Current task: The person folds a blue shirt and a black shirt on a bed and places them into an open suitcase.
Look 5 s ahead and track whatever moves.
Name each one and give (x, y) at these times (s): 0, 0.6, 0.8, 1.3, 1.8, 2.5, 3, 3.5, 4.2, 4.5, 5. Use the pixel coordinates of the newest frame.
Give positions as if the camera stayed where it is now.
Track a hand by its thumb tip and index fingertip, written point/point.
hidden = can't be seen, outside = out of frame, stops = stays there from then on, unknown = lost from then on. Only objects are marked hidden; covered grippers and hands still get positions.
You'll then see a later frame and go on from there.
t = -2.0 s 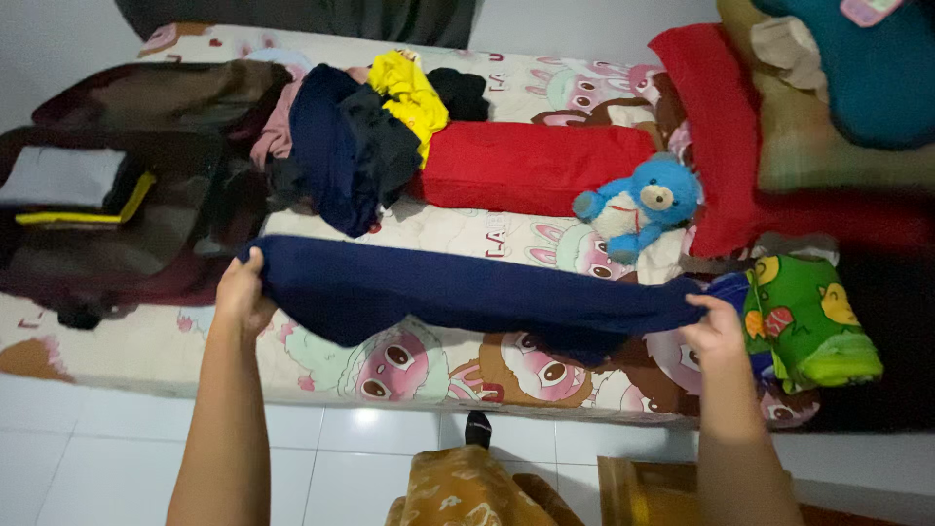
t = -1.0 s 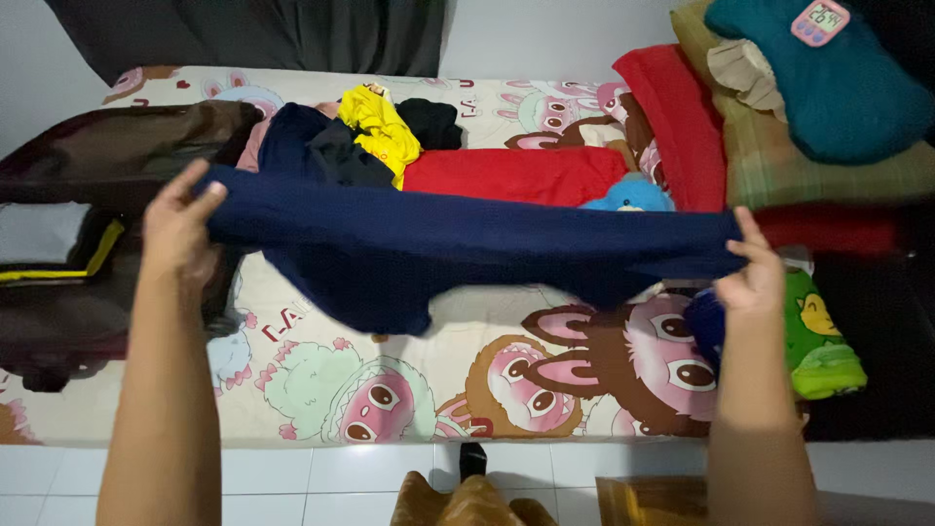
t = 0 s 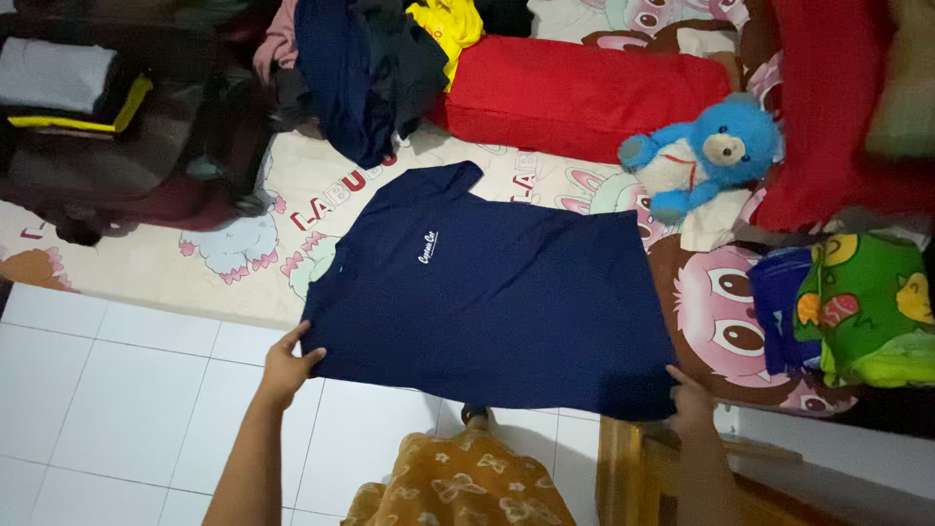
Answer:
navy T-shirt with white logo: (489, 302) (477, 316) (474, 305) (446, 301) (306, 355) (17, 476) (106, 485) (242, 449) (296, 414) (243, 441) (395, 405)
left hand: (324, 353)/(309, 325) (336, 408)/(330, 372) (340, 403)/(341, 364) (287, 405)/(301, 367) (57, 491)/(63, 447) outside outside outside outside outside (119, 386)/(126, 374)
right hand: (663, 391)/(660, 360) (588, 371)/(578, 360) (462, 309)/(458, 297) (364, 279)/(357, 283) (320, 231)/(326, 221) (241, 242)/(243, 233) (306, 243)/(311, 240) (433, 294)/(440, 289) (515, 296)/(520, 301) (475, 322)/(475, 322) (620, 349)/(622, 341)

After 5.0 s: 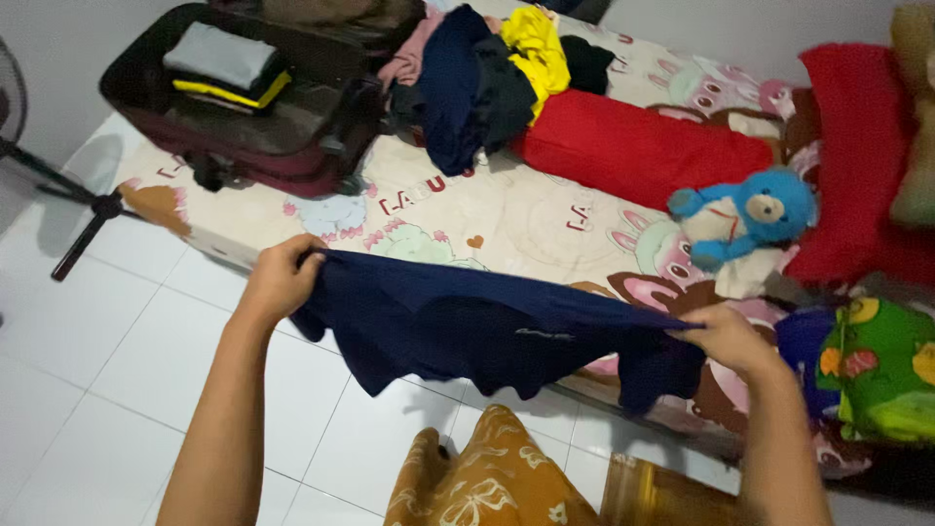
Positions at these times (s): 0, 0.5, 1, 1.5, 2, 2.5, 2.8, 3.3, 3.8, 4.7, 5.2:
navy T-shirt with white logo: (489, 333) (542, 263) (536, 235) (532, 256) (532, 257) (517, 258) (509, 260) (501, 272) (499, 280) (499, 320) (543, 209)
left hand: (320, 256)/(322, 252) (424, 135)/(424, 132) (466, 181)/(458, 167) (445, 312)/(430, 302) (418, 278)/(417, 284) (383, 299)/(387, 291) (395, 322)/(386, 307) (349, 315)/(346, 311) (346, 300)/(334, 297) (343, 361)/(341, 352) (386, 143)/(394, 132)
right hand: (674, 333)/(675, 330) (737, 239)/(734, 224) (648, 235)/(645, 251) (596, 363)/(607, 369) (630, 364)/(631, 367) (623, 364)/(622, 366) (619, 380)/(624, 367) (638, 399)/(644, 397) (630, 373)/(626, 370) (615, 446)/(609, 439) (743, 248)/(738, 238)

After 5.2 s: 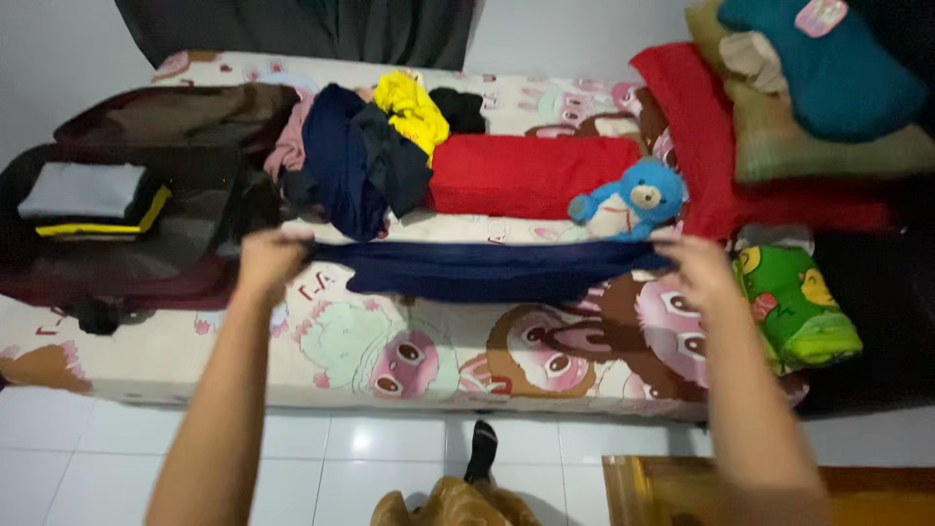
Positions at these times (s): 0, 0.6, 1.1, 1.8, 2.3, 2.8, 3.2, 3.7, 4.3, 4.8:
navy T-shirt with white logo: (475, 272) (453, 324) (466, 397) (460, 358) (506, 388) (474, 285) (444, 169) (471, 316) (475, 347) (476, 402)
left hand: (302, 253)/(308, 240) (257, 410)/(259, 400) (335, 514)/(348, 492) (393, 397)/(420, 411) (328, 298)/(342, 288) (313, 166)/(327, 155) (261, 125)/(260, 111) (333, 368)/(334, 360) (333, 416)/(323, 385) (330, 499)/(312, 463)
right hand: (660, 253)/(652, 245) (650, 419)/(639, 389) (615, 472)/(602, 467) (457, 477)/(461, 467) (710, 431)/(704, 408) (681, 228)/(685, 219) (722, 169)/(717, 152) (630, 365)/(623, 352) (657, 397)/(658, 389) (652, 467)/(646, 455)

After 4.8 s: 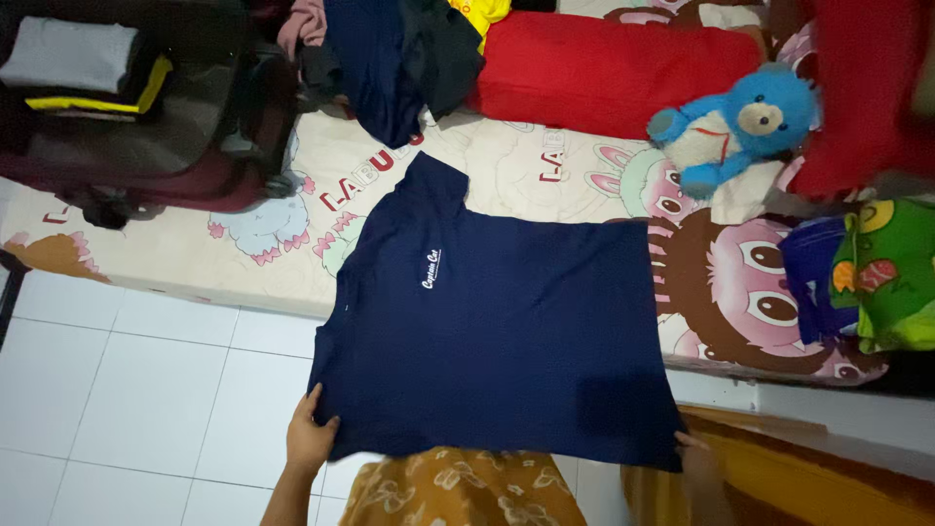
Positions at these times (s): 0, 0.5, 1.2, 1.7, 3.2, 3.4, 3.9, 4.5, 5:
navy T-shirt with white logo: (494, 333) (497, 285) (486, 255) (467, 246) (499, 277) (501, 289) (489, 331) (522, 178) (561, 21)
left hand: (337, 421)/(318, 383) (348, 394)/(338, 377) (337, 273)/(325, 265) (315, 261)/(316, 257) (348, 258)/(339, 255) (336, 277)/(325, 273) (255, 282)/(245, 274) (212, 22)/(196, 16) outside
right hand: (673, 427)/(668, 413) (652, 371)/(654, 365) (386, 197)/(383, 191) (360, 203)/(359, 196) (660, 298)/(662, 301) (671, 307)/(674, 306) (738, 332)/(745, 317) (851, 169)/(864, 158) outside

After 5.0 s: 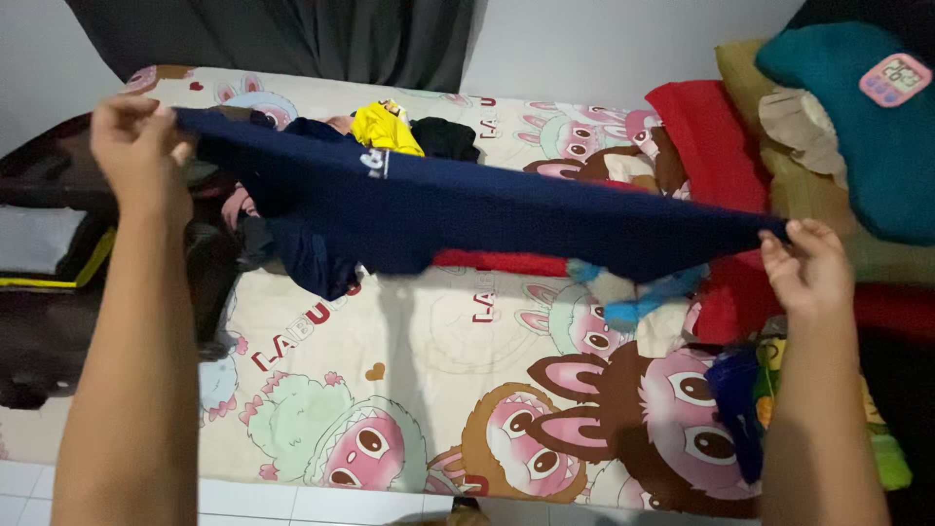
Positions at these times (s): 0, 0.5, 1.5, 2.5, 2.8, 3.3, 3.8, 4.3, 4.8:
navy T-shirt with white logo: (467, 207) (467, 327) (473, 396) (474, 402) (474, 402) (474, 402) (467, 396) (469, 397) (477, 403)
left hand: (171, 113)/(151, 108) (278, 372)/(269, 370) (292, 466)/(282, 457) (337, 456)/(330, 436) (406, 464)/(391, 429) (333, 471)/(310, 441) (279, 454)/(268, 447) (283, 458)/(268, 466) (286, 470)/(272, 478)
right hand: (790, 229)/(802, 225) (654, 378)/(654, 371) (642, 468)/(652, 467) (626, 462)/(629, 447) (464, 403)/(463, 394) (408, 378)/(405, 366) (373, 356)/(381, 346) (367, 362)/(366, 349) (406, 463)/(398, 454)

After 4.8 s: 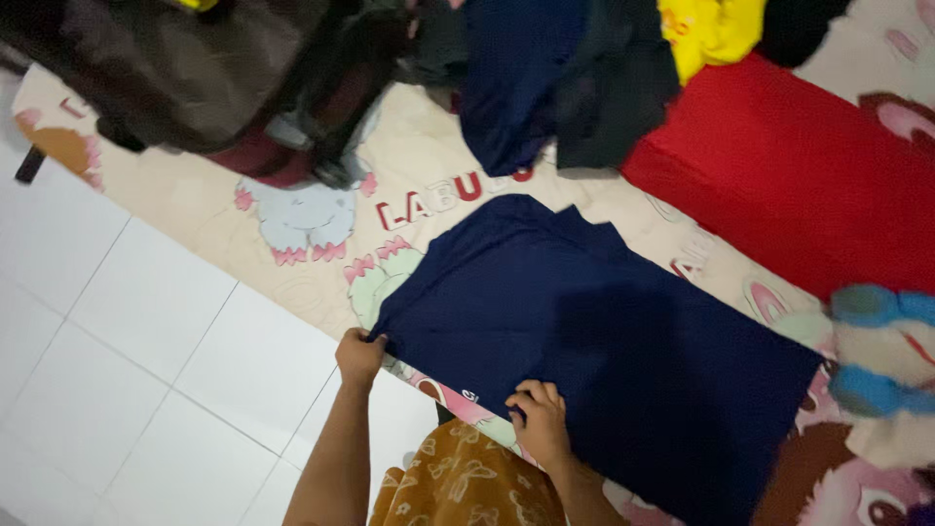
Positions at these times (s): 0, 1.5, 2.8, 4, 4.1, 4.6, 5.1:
navy T-shirt with white logo: (592, 351) (578, 361) (570, 389) (576, 401) (571, 402) (566, 393) (572, 403)
left hand: (384, 339)/(368, 339) (508, 189)/(505, 174) (443, 289)/(446, 282) (413, 373)/(425, 364) (419, 356)/(422, 348) (451, 291)/(424, 282) (449, 248)/(446, 257)
right hand: (515, 414)/(511, 403) (796, 343)/(809, 313) (785, 486)/(823, 489) (608, 461)/(619, 449) (664, 478)/(663, 470) (787, 482)/(808, 475) (818, 450)/(827, 439)

